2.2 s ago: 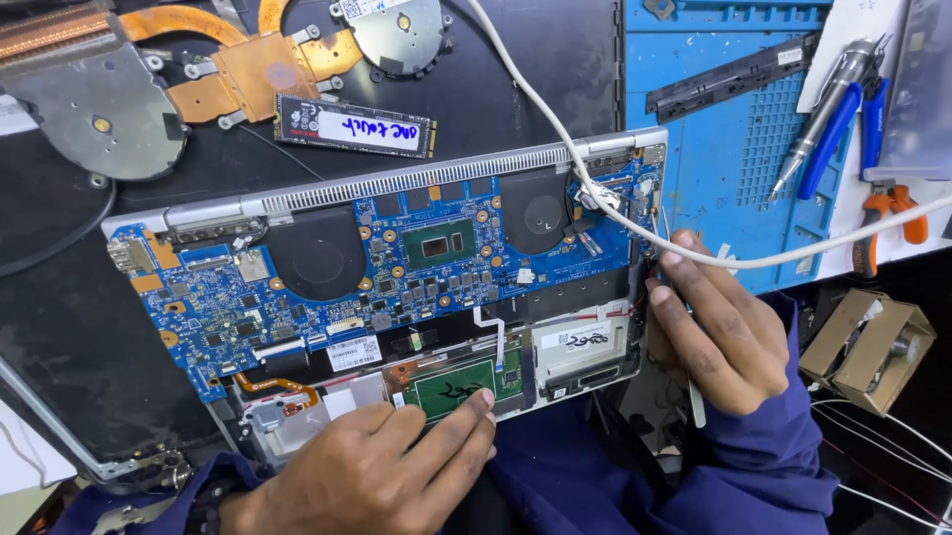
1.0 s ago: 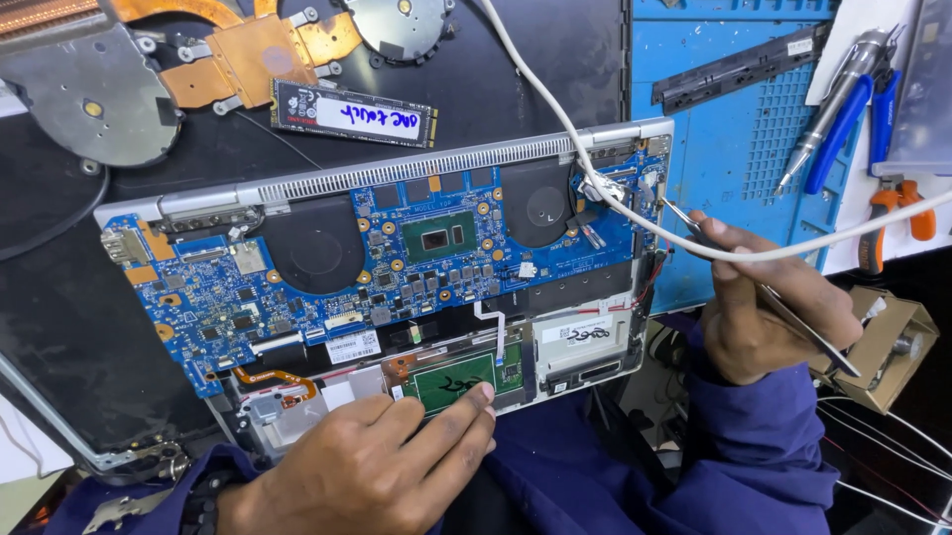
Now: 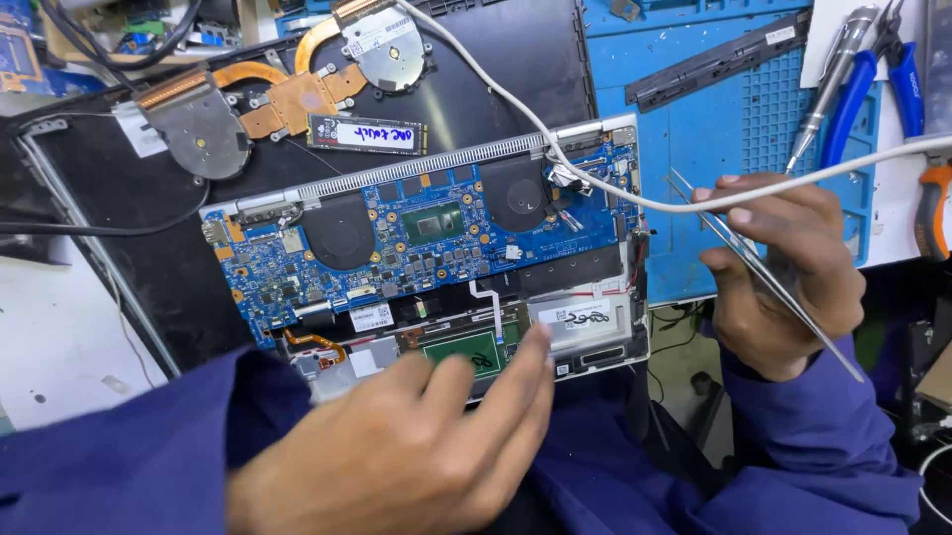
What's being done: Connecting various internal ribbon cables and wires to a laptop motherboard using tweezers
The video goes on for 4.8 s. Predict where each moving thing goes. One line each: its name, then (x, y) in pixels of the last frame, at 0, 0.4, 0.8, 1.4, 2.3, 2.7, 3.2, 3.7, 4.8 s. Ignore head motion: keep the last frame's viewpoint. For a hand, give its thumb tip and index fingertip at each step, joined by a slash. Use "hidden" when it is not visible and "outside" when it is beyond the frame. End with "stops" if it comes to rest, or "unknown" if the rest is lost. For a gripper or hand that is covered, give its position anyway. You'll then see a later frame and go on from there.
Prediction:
metal tweezers: (765, 275) (722, 256) (696, 229) (761, 254) (724, 257) (731, 259) (728, 258) (765, 241) (747, 182)
left hand: (510, 415)/(535, 368) (596, 189)/(572, 214) (579, 177)/(570, 199) (573, 179)/(568, 197) (592, 174)/(581, 191) (590, 175)/(576, 197) (593, 176)/(579, 198) (587, 177)/(581, 197) (602, 195)/(591, 161)
right hand: (710, 253)/(737, 222) (688, 212)/(680, 190) (645, 191)/(638, 179) (767, 274)/(753, 251) (665, 249)/(665, 212) (672, 245)/(677, 220) (674, 252)/(679, 220) (695, 237)/(702, 209) (713, 205)/(710, 187)

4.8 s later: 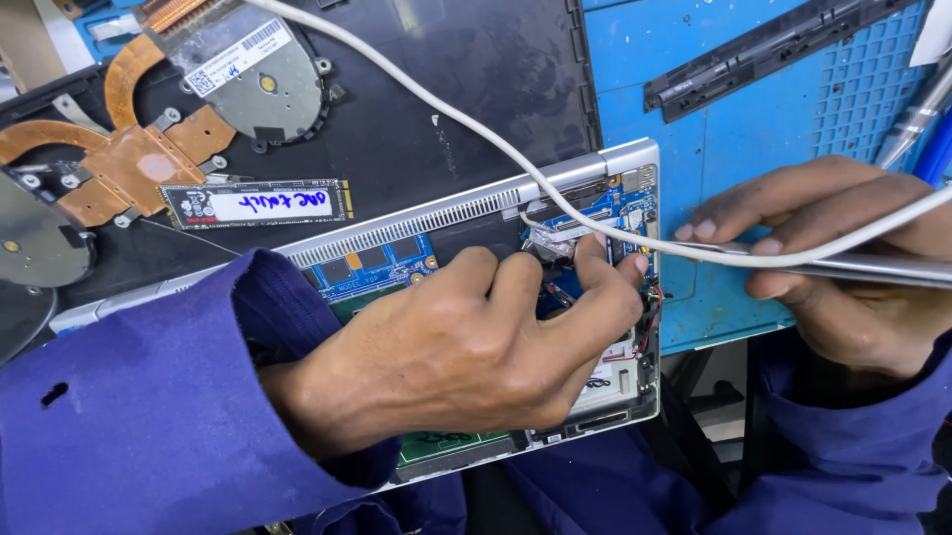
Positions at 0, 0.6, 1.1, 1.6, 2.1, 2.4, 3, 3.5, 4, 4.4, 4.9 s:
metal tweezers: (815, 265) (810, 275) (821, 271) (822, 274) (816, 275) (816, 279) (813, 283) (812, 292) (806, 290) (845, 347) (792, 385)
left hand: (599, 315)/(586, 244) (597, 317)/(588, 255) (612, 301)/(585, 252) (594, 326)/(593, 256) (609, 319)/(620, 241) (610, 313)/(596, 247) (599, 327)/(599, 247) (594, 320)/(594, 252) (607, 319)/(606, 243) (583, 327)/(586, 258) (570, 336)/(550, 290)
right hand: (760, 290)/(758, 263) (725, 282)/(777, 253) (733, 280)/(729, 282) (711, 275)/(766, 256) (717, 276)/(768, 261) (718, 283)/(756, 269) (722, 293)/(742, 279) (720, 282)/(770, 294) (724, 298)/(790, 284) (879, 415)/(790, 337) (772, 395)/(788, 320)

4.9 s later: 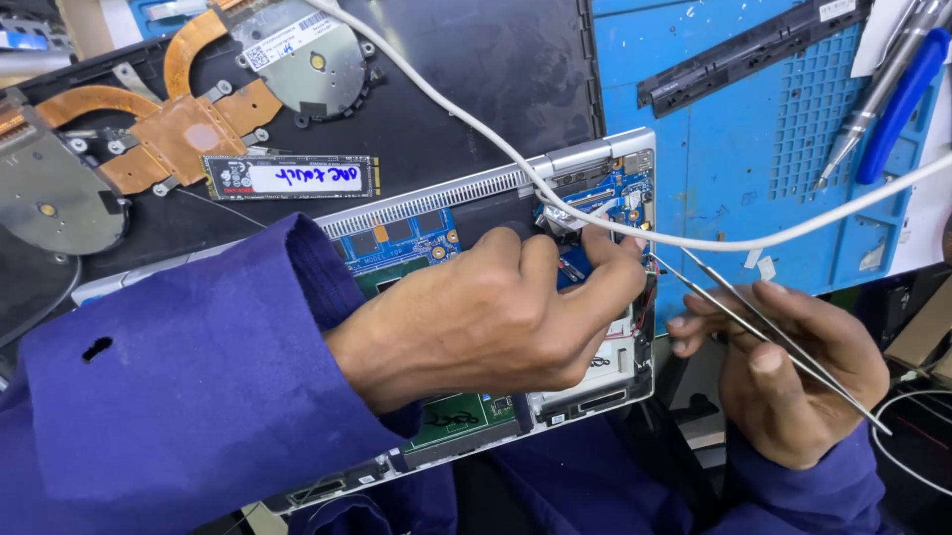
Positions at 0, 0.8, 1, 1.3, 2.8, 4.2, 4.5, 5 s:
metal tweezers: (776, 342) (707, 348) (706, 346) (708, 345) (719, 334) (779, 348) (812, 316) (795, 335)
thin red and black wire with connector: (647, 294) (647, 294) (647, 294) (647, 294) (647, 294) (661, 284) stops
left hand: (588, 288)/(563, 255) (595, 288)/(562, 264) (593, 287)/(560, 263) (600, 286)/(570, 261) (602, 274)/(577, 250) (591, 283)/(548, 271) (586, 288)/(577, 244) (575, 281)/(540, 261)
right hand: (760, 351)/(768, 286) (695, 327)/(690, 314) (693, 323)/(685, 309) (698, 324)/(692, 308) (707, 321)/(703, 307) (747, 341)/(771, 306) (745, 295)/(784, 267) (760, 338)/(727, 275)

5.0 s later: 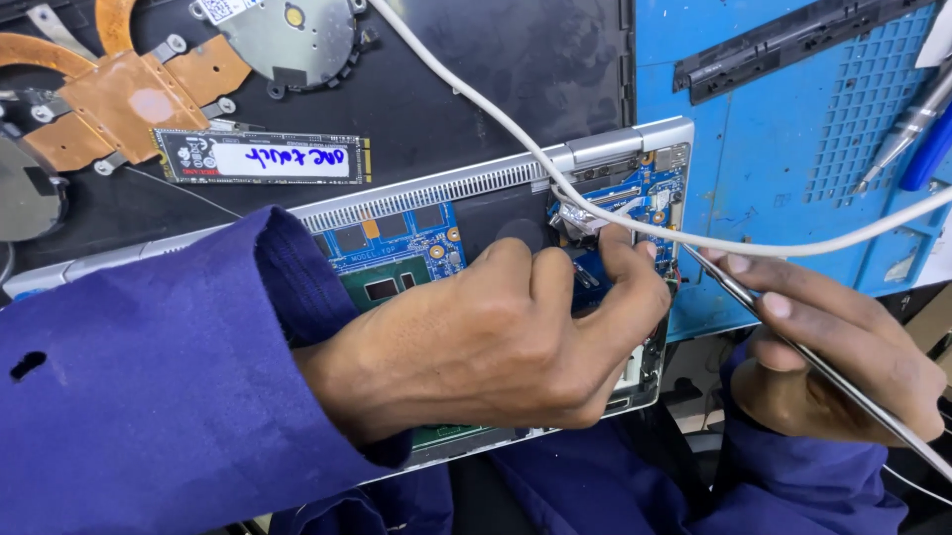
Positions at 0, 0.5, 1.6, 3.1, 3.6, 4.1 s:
metal tweezers: (821, 366) (808, 381) (821, 341) (814, 357) (831, 318) (828, 322)
thin red and black wire with connector: (674, 285) (673, 286) (670, 286) (662, 281) (652, 284) (644, 287)
left hand: (600, 306)/(557, 274) (601, 305)/(591, 252) (598, 306)/(578, 259) (597, 308)/(604, 242) (584, 293)/(553, 263) (579, 304)/(588, 238)
right hand: (778, 361)/(756, 296) (729, 342)/(724, 293) (752, 330)/(773, 276) (752, 361)/(770, 318) (812, 321)/(812, 272) (771, 349)/(740, 286)

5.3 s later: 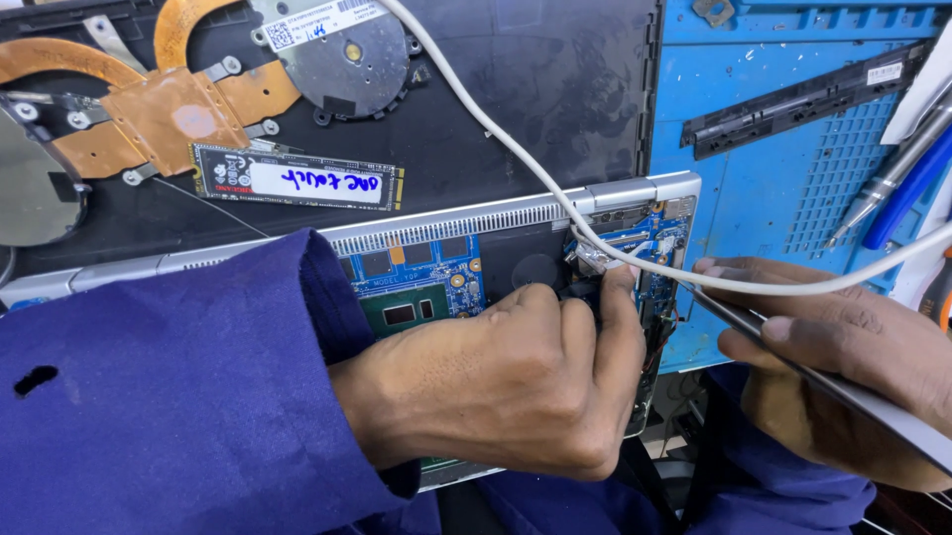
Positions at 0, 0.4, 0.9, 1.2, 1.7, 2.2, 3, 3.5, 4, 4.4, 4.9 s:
metal tweezers: (833, 380) (834, 399) (831, 343) (828, 304) (880, 391) (793, 412) (842, 345) (827, 341) (813, 289) (810, 282) (809, 276)
thin red and black wire with connector: (668, 324) (664, 324) (656, 323) (656, 323) hidden hidden (702, 309) (703, 305) (693, 301) stops
left hand: (621, 326)/(627, 275) (616, 315)/(620, 273) (609, 332)/(614, 278) (614, 316)/(618, 273) (634, 344)/(645, 276) (654, 341)/(647, 276) (658, 326)/(634, 276) (654, 323)/(653, 267) (650, 328)/(650, 267) (645, 336)/(652, 274) (641, 336)/(635, 278)
right hand: (768, 379)/(762, 331) (774, 383)/(759, 327) (794, 326)/(828, 316) (807, 312)/(787, 299) (844, 390)/(887, 357) (704, 385)/(738, 335) (743, 318)/(782, 288) (749, 284)/(720, 256) (708, 262)/(738, 239) (690, 262)/(732, 226) (698, 267)/(728, 224)

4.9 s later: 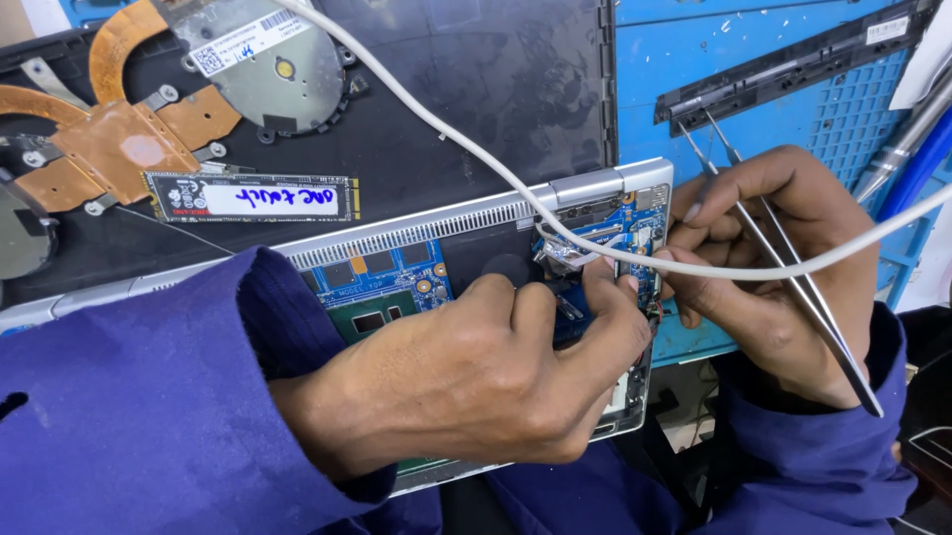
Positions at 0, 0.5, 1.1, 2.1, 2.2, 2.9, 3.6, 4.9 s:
metal tweezers: (785, 267) (836, 334) (816, 312) (806, 289) (813, 332) (798, 361) (801, 317) (795, 312)
thin red and black wire with connector: (656, 305) (658, 314) (642, 281) (641, 278) (641, 280) (641, 283) (638, 279) (633, 276)
left hand: (600, 339)/(599, 278) (610, 342)/(618, 281) (601, 324)/(581, 265) (594, 324)/(574, 271) (588, 327)/(589, 265) (599, 316)/(594, 258) (576, 321)/(545, 290) (575, 319)/(560, 274)
right hand: (672, 261)/(700, 216) (775, 331)/(836, 209) (749, 322)/(737, 271) (736, 307)/(752, 263) (730, 318)/(713, 286) (703, 332)/(700, 290) (710, 309)/(700, 277) (699, 302)/(709, 268)

